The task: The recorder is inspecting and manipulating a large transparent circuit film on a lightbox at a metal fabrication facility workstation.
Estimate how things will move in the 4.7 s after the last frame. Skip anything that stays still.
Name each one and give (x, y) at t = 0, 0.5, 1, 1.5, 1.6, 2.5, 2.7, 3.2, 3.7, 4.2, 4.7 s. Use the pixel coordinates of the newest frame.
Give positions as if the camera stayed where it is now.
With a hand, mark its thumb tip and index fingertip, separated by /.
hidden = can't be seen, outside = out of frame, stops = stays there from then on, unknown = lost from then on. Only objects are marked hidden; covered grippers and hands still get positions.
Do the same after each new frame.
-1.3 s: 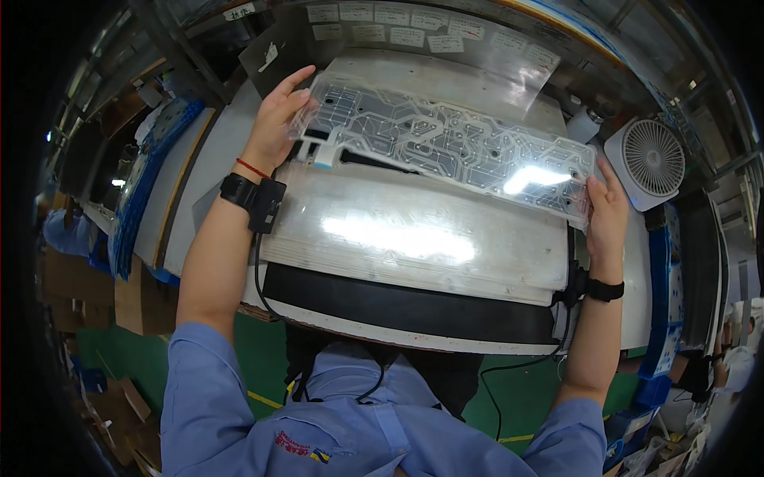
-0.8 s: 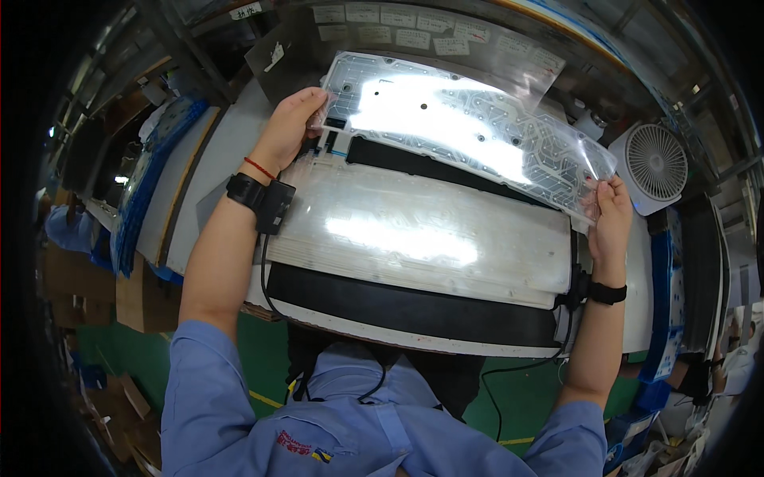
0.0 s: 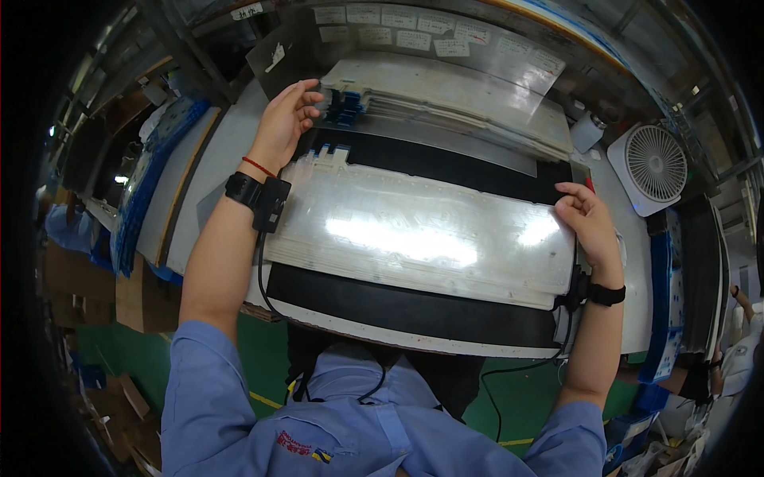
transparent circuit film: (423, 230) (424, 217) (444, 158) (453, 143) (452, 144) (433, 181) (441, 178) (461, 141) (463, 132) (454, 100) (454, 100)
left hand: (300, 84)/(317, 84) (305, 86)/(321, 92) (324, 95)/(335, 100) (313, 92)/(325, 96) (313, 92)/(325, 96) (285, 76)/(307, 91) (288, 78)/(307, 89) (319, 94)/(329, 106) (329, 99)/(339, 105) (304, 82)/(316, 78) (309, 79)/(315, 60)
right hand: (559, 206)/(555, 191) (565, 201)/(563, 200) (586, 185)/(579, 185) (600, 181)/(588, 182) (602, 177)/(590, 178) (573, 192)/(575, 173) (576, 192)/(576, 176) (597, 185)/(595, 178) (604, 182)/(601, 175) (616, 179)/(604, 169) (593, 172)/(592, 157)

